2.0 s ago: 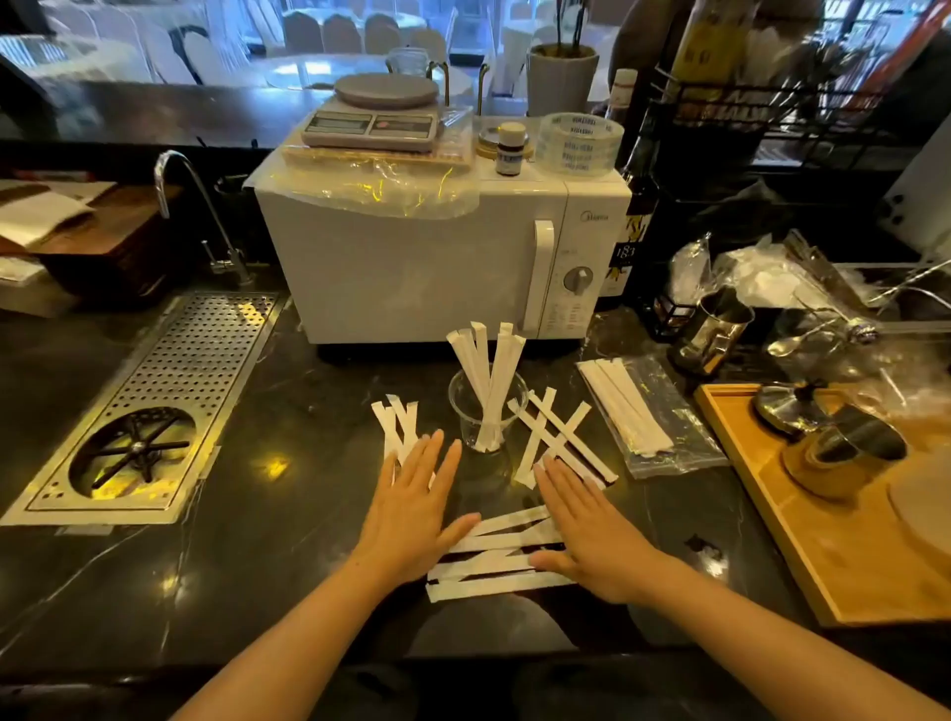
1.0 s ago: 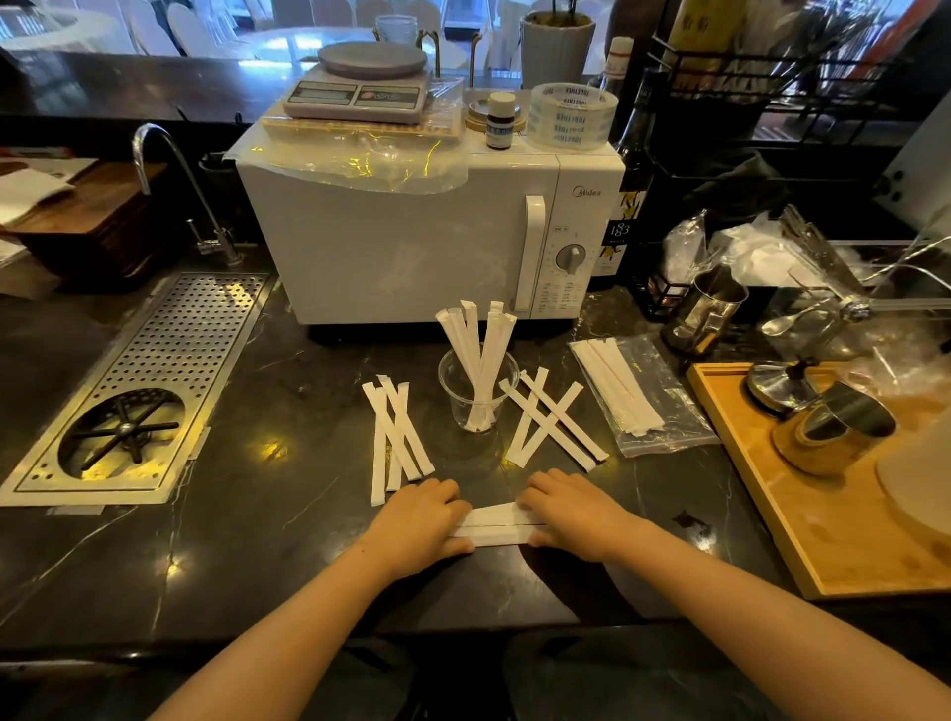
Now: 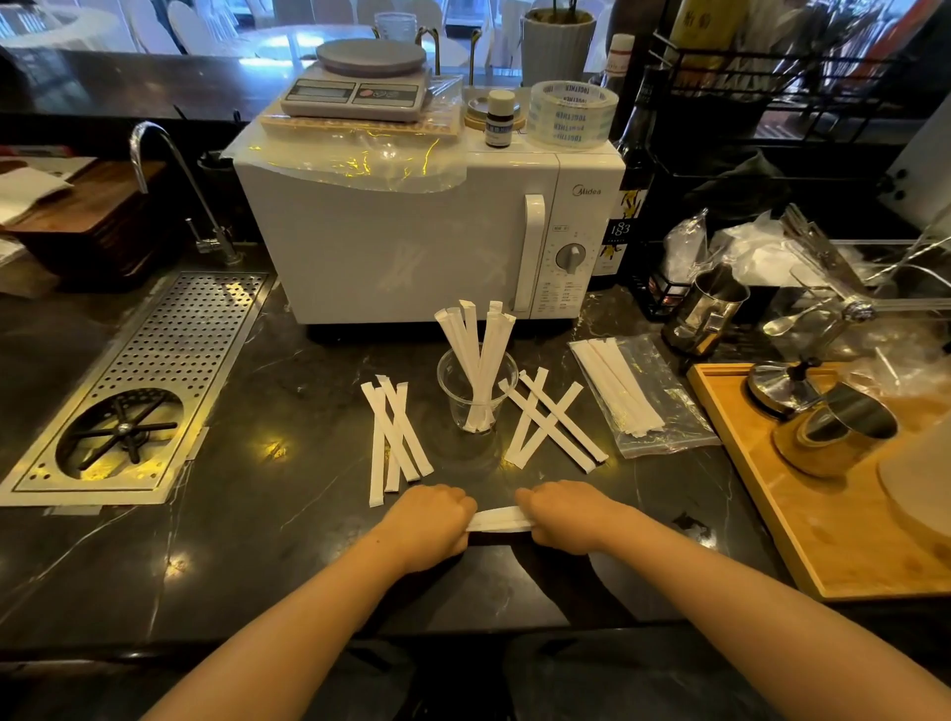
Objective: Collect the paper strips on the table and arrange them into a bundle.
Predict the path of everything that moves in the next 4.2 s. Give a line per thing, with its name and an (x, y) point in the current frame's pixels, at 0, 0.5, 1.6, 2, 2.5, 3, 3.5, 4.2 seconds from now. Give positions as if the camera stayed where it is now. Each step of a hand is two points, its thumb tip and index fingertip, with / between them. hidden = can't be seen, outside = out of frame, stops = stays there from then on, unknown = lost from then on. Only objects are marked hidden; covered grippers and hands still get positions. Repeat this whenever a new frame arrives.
bundle of white paper strips: (498, 520) (463, 457) (303, 450) (317, 439) (333, 427) (405, 389) (498, 394) (507, 387)
small bunch of white paper strips: (392, 436) (392, 436) (384, 434) (391, 438) (396, 458) (427, 385) hidden hidden
left hand: (468, 520)/(461, 514) (469, 475)/(465, 486) (326, 450)/(338, 469) (341, 440)/(348, 461) (355, 431)/(364, 451) (421, 385)/(438, 388) (491, 382)/(506, 379) (509, 378)/(533, 400)
right hand: (530, 523)/(528, 511) (474, 437)/(479, 432) (363, 450)/(410, 415) (397, 448)/(401, 439) (392, 469)/(402, 450) (418, 397)/(419, 392) (487, 403)/(483, 400) (517, 405)/(524, 397)

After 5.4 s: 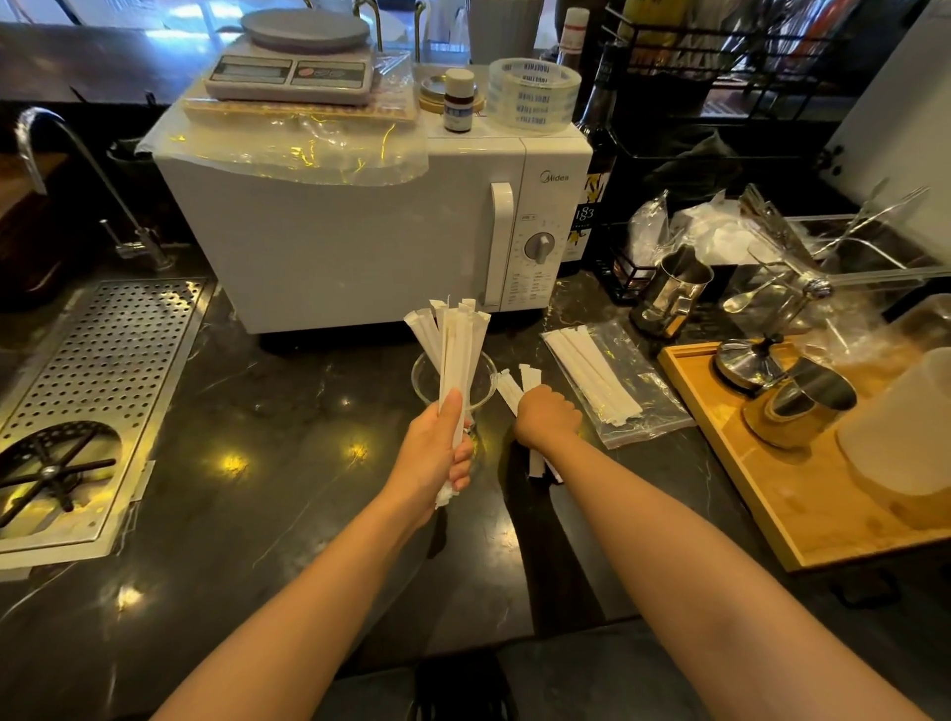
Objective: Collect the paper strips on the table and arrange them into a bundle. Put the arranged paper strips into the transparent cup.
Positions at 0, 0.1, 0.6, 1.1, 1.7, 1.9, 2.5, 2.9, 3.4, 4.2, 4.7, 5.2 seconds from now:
bundle of white paper strips: (453, 401) (456, 402) (466, 403) (495, 391) (531, 402) (526, 398) (514, 405) (496, 428) (474, 383) (451, 365) (448, 371) (456, 362)
small bunch of white paper strips: (530, 419) (535, 419) (553, 436) (558, 366) hidden hidden hidden hidden hidden hidden hidden hidden
left hand: (459, 387)/(475, 420) (463, 386)/(477, 421) (480, 394)/(489, 419) (516, 384)/(526, 397) (540, 385)/(555, 398) (559, 401)/(551, 396) (528, 444)/(542, 394) (505, 450)/(511, 421) (495, 398)/(508, 367) (459, 325)/(455, 292) (427, 318)/(438, 291) (421, 324)/(418, 285)
right hand: (526, 421)/(543, 403) (536, 421)/(542, 412) (548, 437)/(553, 428) (545, 374)/(553, 378) (520, 427)/(523, 413) (518, 418)/(520, 382) (483, 403)/(489, 386) (465, 443)/(471, 411) (440, 340)/(440, 347) (421, 296)/(422, 277) (414, 327)/(407, 323) (422, 331)/(415, 298)

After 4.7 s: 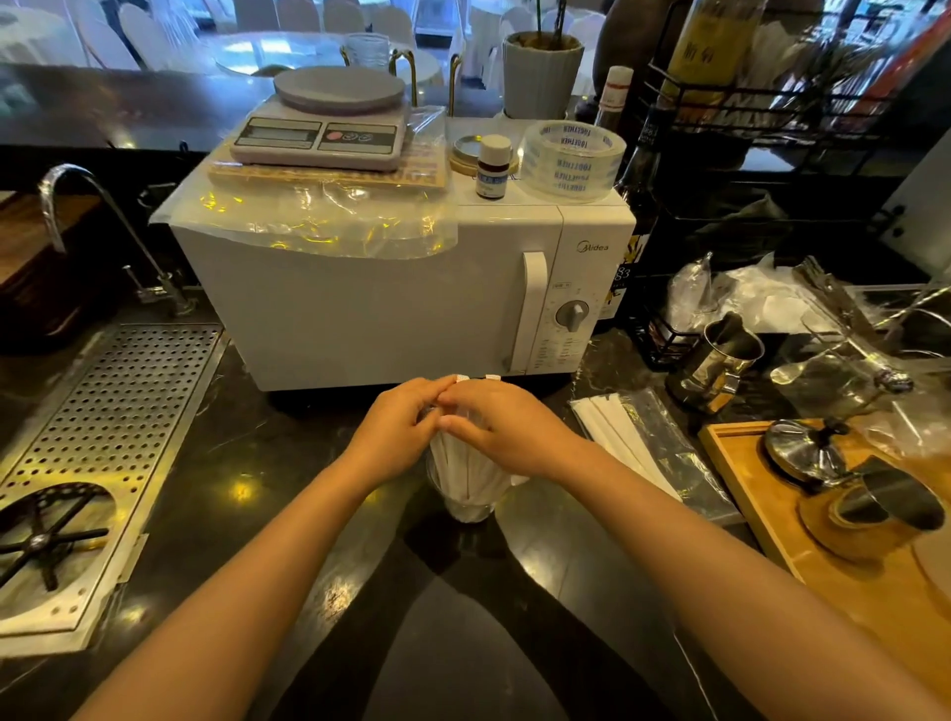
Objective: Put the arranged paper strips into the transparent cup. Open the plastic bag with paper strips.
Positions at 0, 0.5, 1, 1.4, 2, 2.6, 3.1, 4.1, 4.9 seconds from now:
clear zip plastic bag: (657, 453) (657, 453) (657, 453) (657, 453) (657, 453) (646, 447) (659, 444) (590, 573) (553, 586)
stack of white paper strips: (624, 444) (624, 444) (624, 444) (624, 444) (624, 444) (623, 441) (629, 432) (581, 596) (547, 601)
left hand: (448, 399)/(461, 366) (441, 403)/(439, 359) (483, 383)/(468, 322) (615, 374)/(603, 304) (710, 526)/(692, 456) (690, 518)/(672, 503) (689, 464)/(675, 484) (647, 526)/(642, 548) (591, 544)/(581, 565)
right hand: (433, 415)/(426, 404) (441, 418)/(436, 375) (476, 390)/(495, 313) (617, 376)/(648, 303) (705, 523)/(720, 456) (706, 516)/(689, 505) (717, 459)/(700, 450) (616, 499)/(612, 529) (562, 521)/(563, 547)

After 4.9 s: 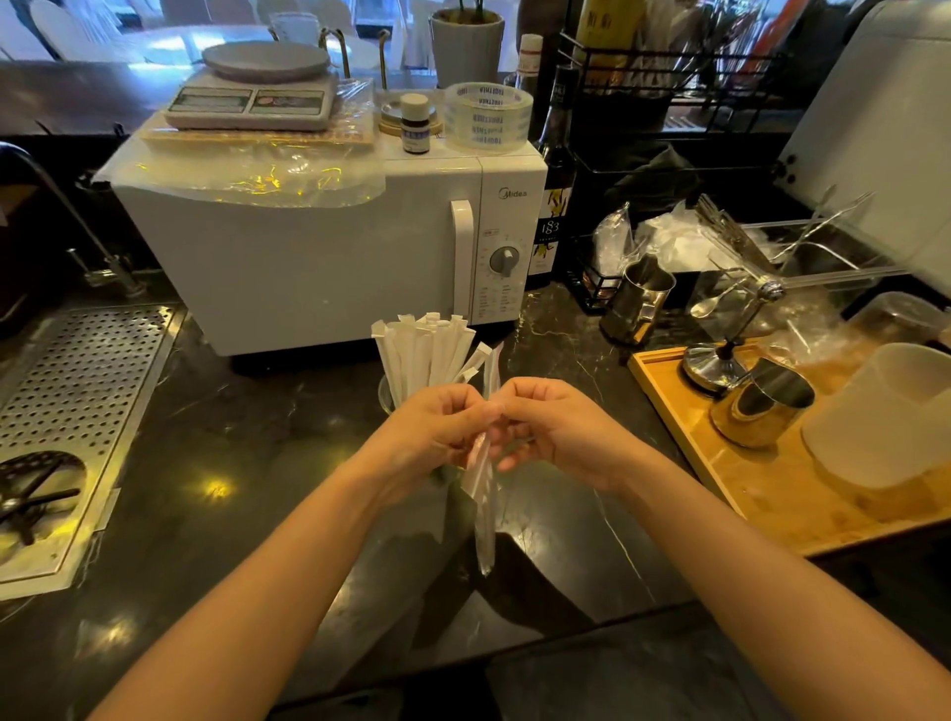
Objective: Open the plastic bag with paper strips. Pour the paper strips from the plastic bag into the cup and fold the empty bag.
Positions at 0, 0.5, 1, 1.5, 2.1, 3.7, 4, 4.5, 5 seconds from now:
clear zip plastic bag: (483, 461) (491, 464) (503, 467) (515, 463) (497, 460) (395, 476) (389, 412) (394, 318) (401, 270)
stack of white paper strips: (478, 473) (489, 481) (497, 488) (509, 484) (494, 483) (360, 454) (373, 378) (400, 307) (395, 251)
left hand: (502, 408)/(497, 429) (506, 386)/(520, 423) (521, 396)/(528, 425) (523, 402)/(529, 426) (493, 405)/(486, 428) (461, 385)/(435, 372) (331, 211)/(296, 253) (370, 265)/(394, 286) (381, 237)/(397, 224)
right hand: (484, 403)/(484, 419) (498, 411)/(493, 427) (510, 411)/(509, 435) (507, 403)/(503, 431) (498, 408)/(519, 427) unknown

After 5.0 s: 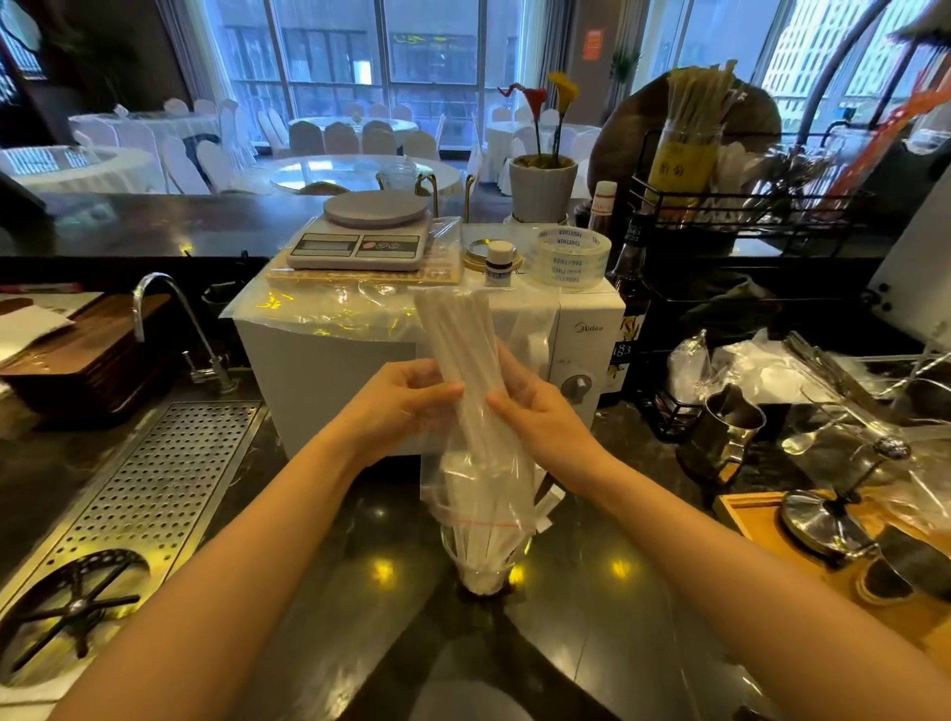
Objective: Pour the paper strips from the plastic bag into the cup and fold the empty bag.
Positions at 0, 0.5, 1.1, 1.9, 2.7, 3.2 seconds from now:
clear zip plastic bag: (480, 416) (485, 438) (487, 421) (556, 307) (678, 485) (638, 543)
stack of white paper strips: (473, 387) (478, 423) (492, 501) stops
left hand: (465, 384)/(480, 371) (468, 420)/(483, 405) (472, 401)/(488, 382) (517, 260)/(532, 280) (638, 439)/(623, 430) (610, 530)/(596, 493)
right hand: (479, 389)/(478, 327) (484, 431)/(483, 372) (495, 414)/(497, 354) (607, 304)/(586, 319) (717, 461)/(718, 488) (683, 510)/(684, 508)

